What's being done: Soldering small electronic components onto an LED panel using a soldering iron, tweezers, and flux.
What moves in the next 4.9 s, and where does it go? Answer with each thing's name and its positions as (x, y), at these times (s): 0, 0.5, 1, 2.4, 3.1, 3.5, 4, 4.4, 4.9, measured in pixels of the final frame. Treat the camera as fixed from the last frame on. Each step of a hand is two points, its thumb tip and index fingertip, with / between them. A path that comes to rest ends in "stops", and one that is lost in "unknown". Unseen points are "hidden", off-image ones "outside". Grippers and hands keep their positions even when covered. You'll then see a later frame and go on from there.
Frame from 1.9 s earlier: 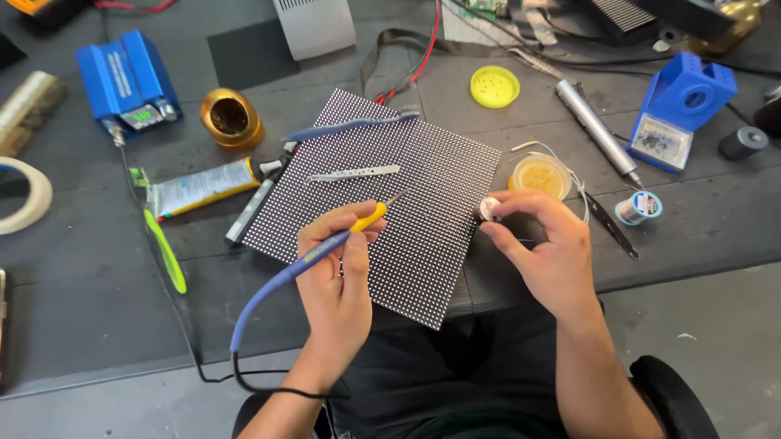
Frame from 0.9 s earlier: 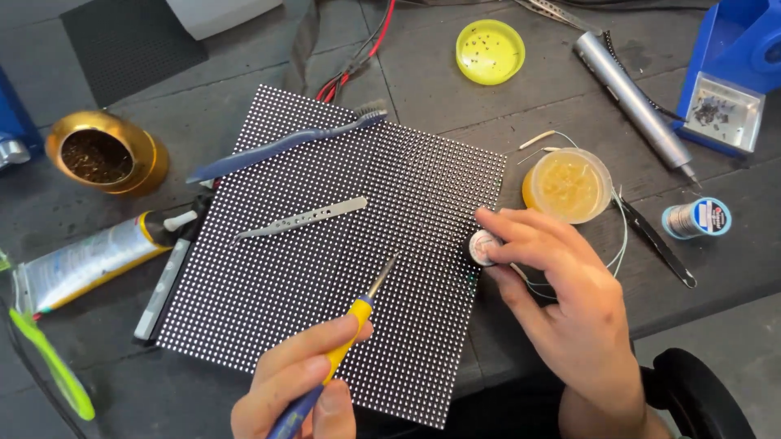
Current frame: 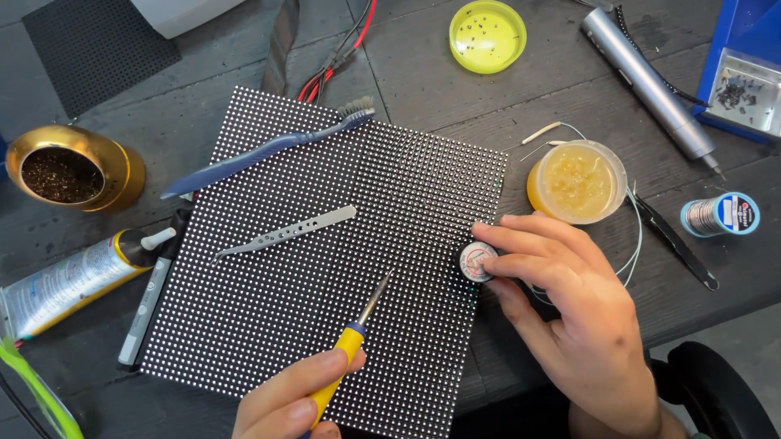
blue and yellow soldering iron: (336, 367) (336, 365) (345, 358) outside outside outside outside (684, 395) (635, 346)
small round desoldering wick spool: (478, 262) (472, 264) (479, 264) outside (477, 263) (450, 242) stops
silver perforated tweezers: (290, 232) (290, 232) (290, 232) (290, 232) (290, 232) (290, 232) (332, 163) (401, 261) (382, 270)
left hand: (324, 424)/(310, 398) (328, 419)/(313, 396) (335, 404)/(319, 385) outside (512, 337)/(558, 284) (305, 289)/(312, 241) (351, 280)/(378, 224) (471, 289)/(463, 270) (436, 274)/(426, 263)
right hand: (492, 280)/(485, 268) (494, 280)/(482, 264) (506, 275)/(487, 262) outside outside outside/(726, 426) outside/(690, 422) (708, 429)/(687, 375) (635, 370)/(655, 362)

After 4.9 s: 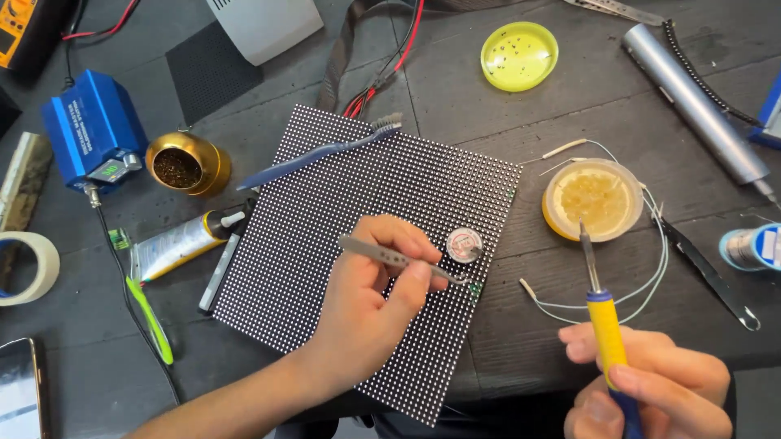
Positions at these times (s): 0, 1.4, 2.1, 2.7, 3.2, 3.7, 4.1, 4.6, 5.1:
blue and yellow soldering iron: (614, 357) (596, 347) (595, 353) (607, 350) (593, 358) (586, 345) (584, 342) outside hidden
silver perforated tweezers: (400, 261) (402, 276) (401, 276) (421, 273) (421, 273) (422, 303) (427, 305) (430, 290) (435, 288)
left hand: (426, 265)/(418, 255) (433, 270)/(427, 268) (436, 271)/(428, 266) (455, 268)/(456, 259) (458, 271)/(463, 261) (461, 292)/(467, 274) (469, 291)/(476, 276) (474, 314)/(485, 305) (464, 343)/(475, 329)
right hand: (610, 379)/(630, 374) (600, 398)/(597, 386) (618, 406)/(603, 383) (584, 395)/(600, 389) (610, 376)/(632, 392) (621, 397)/(585, 375) (614, 384)/(590, 382) outside unknown

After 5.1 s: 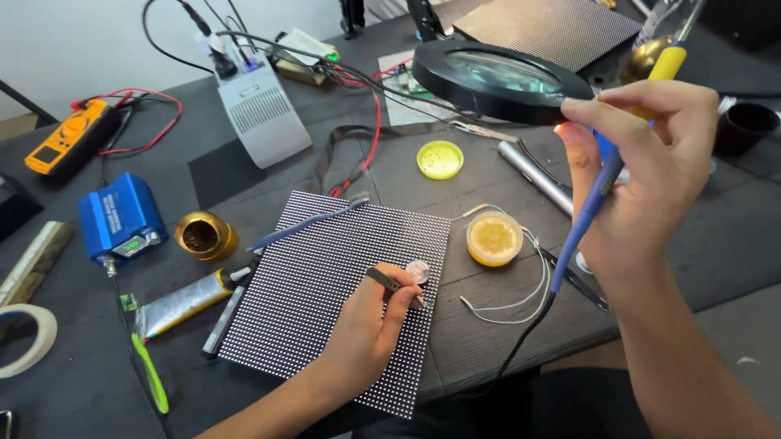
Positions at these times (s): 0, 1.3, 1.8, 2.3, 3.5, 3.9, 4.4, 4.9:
blue and yellow soldering iron: (628, 132) (533, 356) (522, 345) (511, 341) hidden (477, 421) (473, 414) (464, 422)
silver perforated tweezers: (393, 285) (392, 272) (399, 273) (406, 268) (421, 286) (425, 284) (425, 290) (430, 293)
left hand: (409, 291)/(416, 289) (407, 276)/(411, 270) (418, 271)/(425, 275) (421, 271)/(422, 266) (440, 281)/(441, 274) (443, 279)/(444, 271) (445, 280)/(445, 275) (449, 283)/(448, 275)
right hand: (569, 117)/(566, 103) (536, 409)/(532, 336) (516, 398)/(507, 339) (518, 381)/(512, 357) unknown

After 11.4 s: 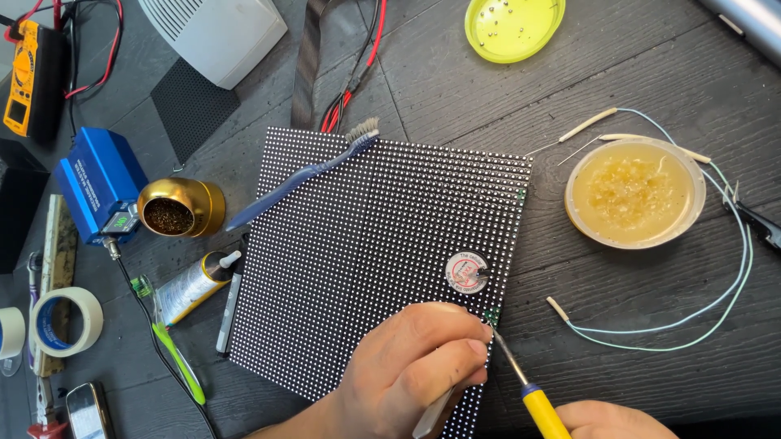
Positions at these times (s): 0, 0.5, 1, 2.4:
silver perforated tweezers: (438, 409) (437, 408) (434, 404) (418, 395)
left hand: (479, 361)/(476, 351) (480, 366)/(475, 348) (475, 364)/(473, 348) (462, 372)/(461, 352)

